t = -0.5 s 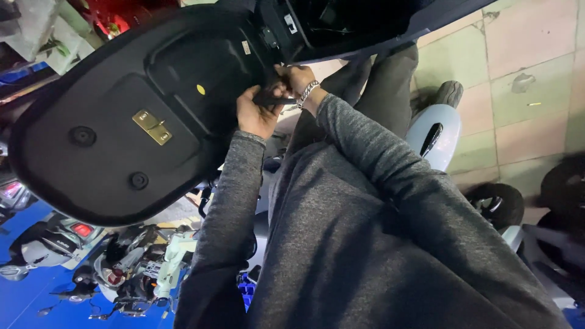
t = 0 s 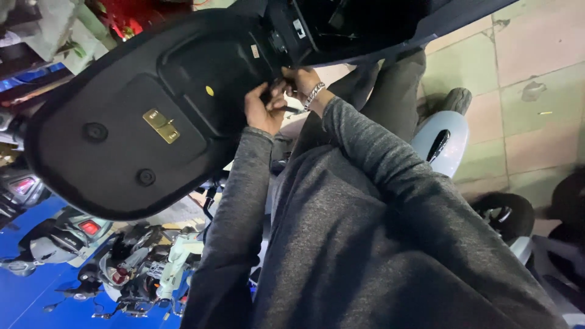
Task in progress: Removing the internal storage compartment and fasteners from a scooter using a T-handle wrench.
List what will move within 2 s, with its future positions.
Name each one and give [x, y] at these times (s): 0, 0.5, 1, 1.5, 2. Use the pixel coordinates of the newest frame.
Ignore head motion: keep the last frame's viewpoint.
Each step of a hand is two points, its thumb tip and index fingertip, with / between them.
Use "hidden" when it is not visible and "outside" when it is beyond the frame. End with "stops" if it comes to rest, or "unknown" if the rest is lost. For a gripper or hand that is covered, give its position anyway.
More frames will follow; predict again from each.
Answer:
black hinged scooter seat: [149, 111] [149, 111] [178, 135] [288, 54] outside
black T-handle wrench: [283, 102] [286, 111] [327, 90] [442, 43] [495, 89]
left hand: [268, 79]/[271, 83] [281, 85]/[286, 93] [126, 184]/[103, 209] [327, 97]/[252, 110] outside
right hand: [281, 70]/[283, 70] [289, 67]/[291, 71] [318, 82]/[311, 91] [467, 61]/[485, 66] [524, 93]/[515, 90]

